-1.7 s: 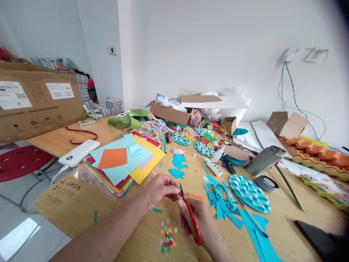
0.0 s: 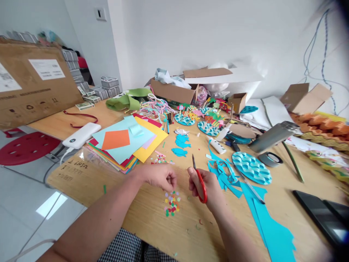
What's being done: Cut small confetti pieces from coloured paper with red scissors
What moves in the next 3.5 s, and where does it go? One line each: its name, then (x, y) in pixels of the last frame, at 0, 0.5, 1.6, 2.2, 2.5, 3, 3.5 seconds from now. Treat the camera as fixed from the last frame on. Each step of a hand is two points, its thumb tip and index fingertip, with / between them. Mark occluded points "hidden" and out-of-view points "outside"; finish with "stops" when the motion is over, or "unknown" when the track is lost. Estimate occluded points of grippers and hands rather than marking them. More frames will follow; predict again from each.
left hand: (170, 192)/(174, 194) (165, 194)/(169, 199) (164, 193)/(169, 195) (165, 191)/(169, 192) (163, 192)/(166, 194) (179, 178)/(177, 177) (187, 174)/(182, 167)
right hand: (185, 168)/(190, 186) (189, 166)/(193, 183) (188, 167)/(193, 183) (188, 167)/(193, 183) (188, 168)/(193, 183) (188, 169)/(190, 183) (189, 170)/(189, 174)

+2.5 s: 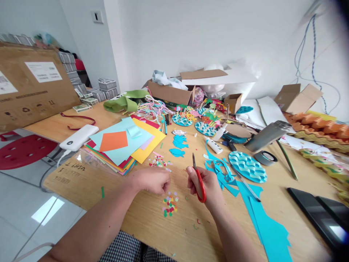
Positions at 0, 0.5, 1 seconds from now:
left hand: (161, 192)/(164, 194) (176, 177)/(174, 177) (184, 174)/(179, 167)
right hand: (185, 168)/(191, 183) (185, 168)/(187, 183) (185, 170)/(186, 174)

